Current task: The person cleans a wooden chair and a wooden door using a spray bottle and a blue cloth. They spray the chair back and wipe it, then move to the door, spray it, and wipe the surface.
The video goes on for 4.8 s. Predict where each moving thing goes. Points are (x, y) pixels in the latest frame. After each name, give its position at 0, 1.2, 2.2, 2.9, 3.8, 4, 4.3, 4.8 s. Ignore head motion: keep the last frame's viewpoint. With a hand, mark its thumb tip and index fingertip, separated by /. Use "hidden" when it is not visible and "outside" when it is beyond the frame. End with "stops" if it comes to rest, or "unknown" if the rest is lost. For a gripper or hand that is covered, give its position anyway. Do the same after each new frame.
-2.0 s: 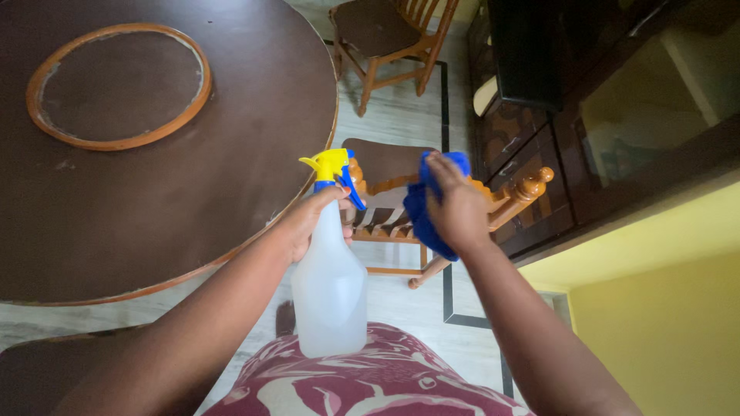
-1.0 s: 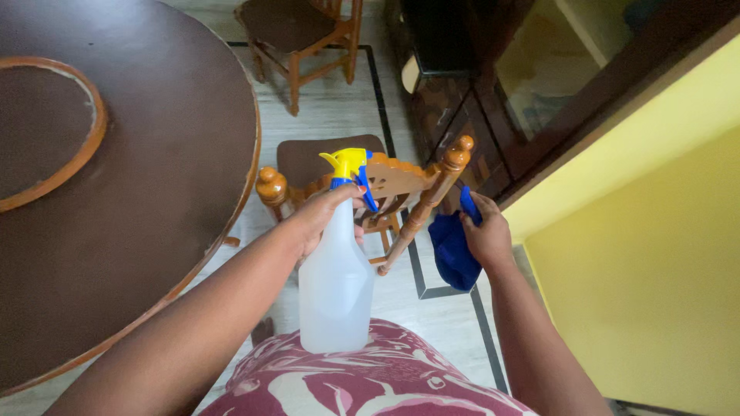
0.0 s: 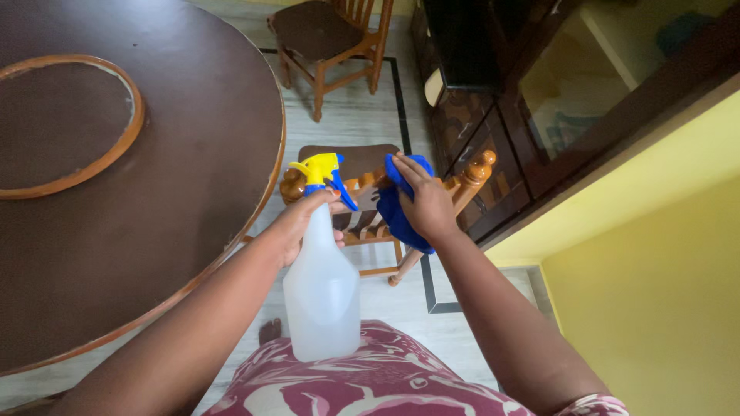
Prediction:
white spray bottle with yellow and blue trigger: (321, 275) (296, 277) (296, 278) (294, 279) (296, 282) (294, 284) (292, 289) (290, 304)
blue cleaning cloth: (401, 206) (424, 218) (442, 222) (446, 220) (448, 218) (443, 226) (427, 215) (402, 213)
left hand: (333, 192)/(348, 196) (305, 190)/(324, 205) (303, 193)/(318, 205) (302, 194)/(317, 200) (301, 195)/(317, 201) (298, 198)/(311, 201) (293, 203)/(310, 209) (281, 218)/(294, 216)
right hand: (402, 192)/(394, 158) (435, 203)/(430, 170) (449, 186)/(454, 172) (456, 183)/(459, 167) (455, 192)/(459, 177) (448, 198)/(452, 183) (437, 182)/(441, 165) (401, 179)/(398, 156)

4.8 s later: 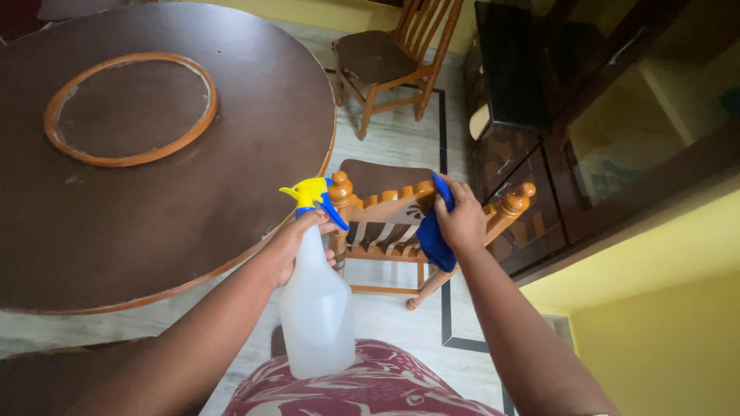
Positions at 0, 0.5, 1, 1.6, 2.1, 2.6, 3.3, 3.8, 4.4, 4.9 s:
white spray bottle with yellow and blue trigger: (316, 296) (315, 303) (310, 300) (302, 289) (301, 288) (298, 289) (296, 288) (297, 285) stops
blue cleaning cloth: (435, 229) (428, 229) (369, 192) (354, 201) (347, 217) (334, 201) (356, 226) (344, 200) (356, 212) (349, 216)
left hand: (322, 214)/(333, 216) (320, 223)/(329, 223) (312, 221)/(322, 222) (301, 208)/(315, 217) (299, 208)/(312, 212) (296, 209)/(309, 213) (297, 208)/(311, 213) (295, 206)/(307, 211) (285, 202)/(299, 206) (291, 203)/(304, 207)
right hand: (438, 197)/(439, 175) (433, 194)/(442, 172) (361, 189)/(356, 161) (355, 217)/(338, 191) (344, 231)/(343, 203) (335, 218)/(329, 190) (354, 226)/(346, 202) (327, 198)/(328, 171) (325, 200)/(337, 177) (341, 218)/(350, 193)

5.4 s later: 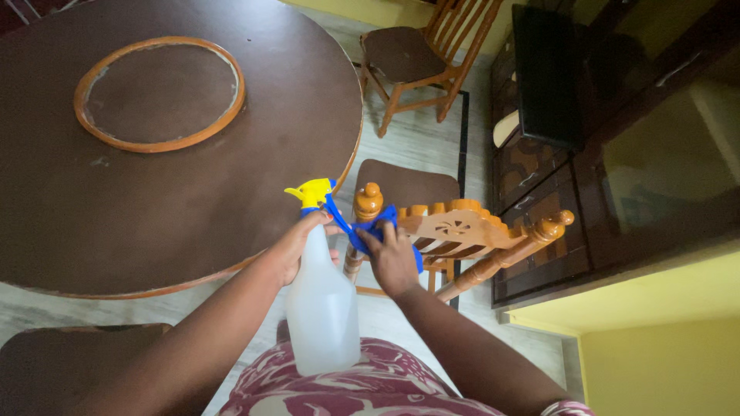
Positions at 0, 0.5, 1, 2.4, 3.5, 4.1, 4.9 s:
white spray bottle with yellow and blue trigger: (321, 294) (315, 296) (320, 296) (428, 305) (389, 288) (384, 283) (378, 279)
blue cleaning cloth: (379, 235) (375, 223) (420, 262) (523, 340) (541, 238) (533, 239) (570, 223)
left hand: (329, 215)/(339, 222) (319, 217)/(331, 219) (329, 219)/(338, 217) (482, 250)/(479, 264) (425, 220)/(430, 235) (418, 215)/(423, 224) (415, 210)/(419, 228)
right hand: (371, 249)/(357, 227) (368, 245)/(362, 217) (427, 262)/(434, 238) (541, 321)/(555, 310) (531, 251)/(541, 221) (538, 253)/(542, 222) (585, 200)/(603, 180)

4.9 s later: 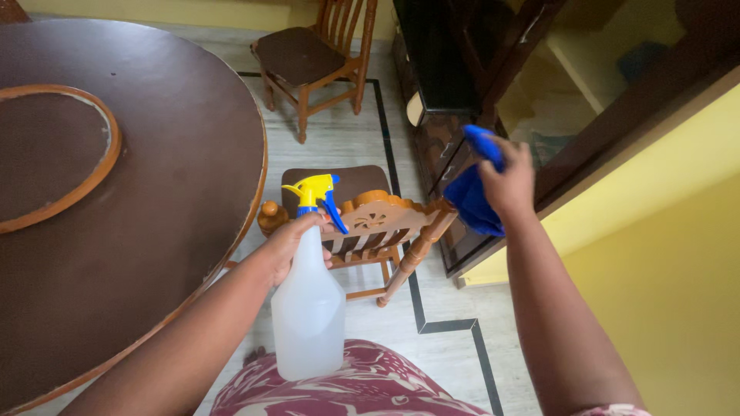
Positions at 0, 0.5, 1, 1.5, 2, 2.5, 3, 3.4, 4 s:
white spray bottle with yellow and blue trigger: (309, 296) (301, 297) (304, 301) (303, 305) (296, 309) (297, 313) (280, 328) (281, 338) (278, 340)
blue cleaning cloth: (475, 188) (456, 207) (453, 219) (454, 240) (439, 234) (425, 280) (435, 261) (442, 236) (422, 246)
left hand: (326, 216)/(339, 232) (316, 219)/(334, 222) (320, 222)/(332, 235) (320, 226)/(334, 233) (313, 228)/(326, 235) (315, 234)/(328, 238) (288, 245)/(305, 240) (298, 248)/(310, 257) (285, 258)/(300, 253)
right hand: (482, 164)/(491, 142) (442, 183)/(461, 170) (449, 199)/(484, 180) (466, 219)/(490, 208) (433, 228)/(465, 203) (429, 253)/(443, 231) (435, 251)/(442, 227) (460, 217)/(483, 201) (446, 223)/(462, 208)

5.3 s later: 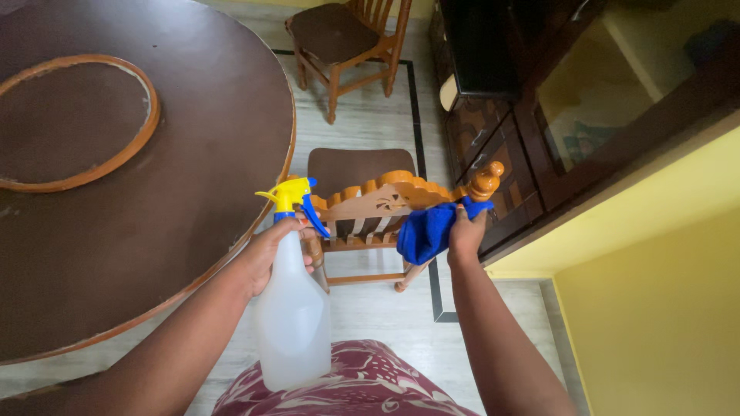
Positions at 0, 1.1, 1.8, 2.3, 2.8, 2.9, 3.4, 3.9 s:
white spray bottle with yellow and blue trigger: (293, 302) (289, 303) (268, 328) (255, 326) (243, 328) (240, 330) (229, 327) (223, 321)
blue cleaning cloth: (434, 230) (437, 234) (335, 217) (329, 225) (322, 243) (319, 243) (324, 241) (320, 235)
left hand: (301, 221)/(314, 221) (295, 220)/(309, 223) (259, 247)/(278, 238) (242, 246)/(263, 237) (230, 249)/(249, 241) (225, 250)/(237, 246) (210, 247)/(225, 244) (206, 242)/(218, 241)
right hand: (460, 207)/(471, 199) (461, 208)/(482, 190) (340, 240)/(326, 207) (326, 244)/(322, 212) (325, 259)/(319, 226) (324, 253)/(319, 221) (324, 254)/(325, 225) (317, 248)/(323, 219)

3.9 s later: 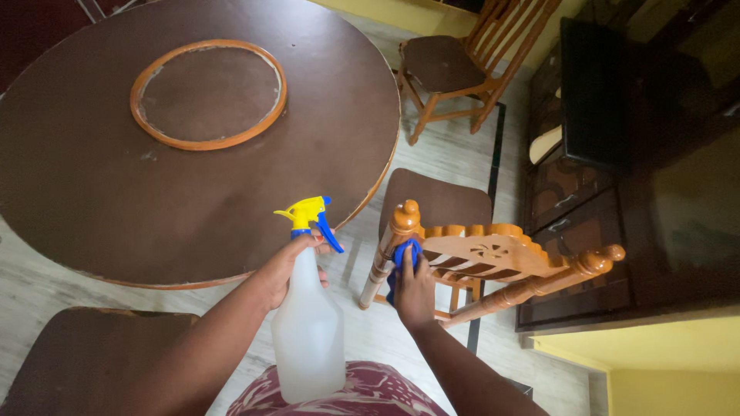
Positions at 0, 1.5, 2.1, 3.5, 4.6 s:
white spray bottle with yellow and blue trigger: (308, 315) (292, 309) (289, 311) (312, 331) (337, 311)
blue cleaning cloth: (404, 259) (390, 241) (382, 261) (408, 288) (488, 277)
left hand: (316, 239)/(320, 239) (298, 230)/(313, 229) (293, 234)/(309, 229) (313, 254)/(322, 249) (343, 236)/(355, 229)
right hand: (397, 271)/(411, 245) (394, 263)/(386, 233) (381, 267)/(378, 239) (416, 285)/(411, 257) (502, 243)/(516, 220)

